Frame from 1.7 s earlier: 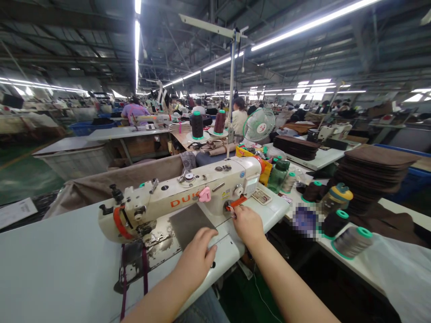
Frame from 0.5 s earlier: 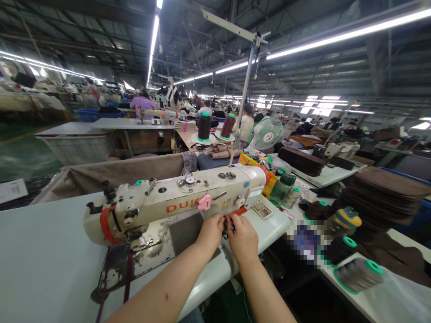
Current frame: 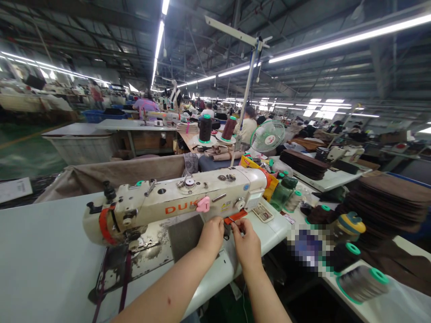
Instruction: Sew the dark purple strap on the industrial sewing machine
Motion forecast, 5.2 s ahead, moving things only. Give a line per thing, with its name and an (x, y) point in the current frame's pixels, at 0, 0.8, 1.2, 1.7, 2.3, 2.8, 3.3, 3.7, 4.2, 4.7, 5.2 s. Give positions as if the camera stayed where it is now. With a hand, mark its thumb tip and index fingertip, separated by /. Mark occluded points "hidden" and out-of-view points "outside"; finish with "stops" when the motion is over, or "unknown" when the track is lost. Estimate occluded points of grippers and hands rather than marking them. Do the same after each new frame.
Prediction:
long black band: (227, 231) (250, 225) (255, 240) (257, 242) (255, 247) (254, 245) (254, 246) (254, 247) (253, 249) (251, 253) (247, 256)
black scissors: hidden hidden hidden hidden (197, 302) (192, 319) outside outside outside outside outside
left hand: (220, 221)/(224, 227) (226, 235)/(225, 220) (223, 237)/(224, 223) (221, 239)/(220, 228) (204, 275)/(210, 264) (203, 301)/(209, 289) (204, 304)/(210, 301) (205, 306)/(210, 305) (207, 309)/(210, 308) (204, 310)/(210, 311) (229, 322)/outside
right hand: (234, 223)/(235, 225) (255, 234)/(255, 230) (273, 260)/(270, 256) (273, 266)/(266, 269) (274, 290)/(271, 285) (271, 291)/(270, 288) (269, 292)/(268, 283) (265, 283)/(264, 282) (264, 293)/(260, 291) (264, 298)/(260, 297) (252, 314)/(252, 315)

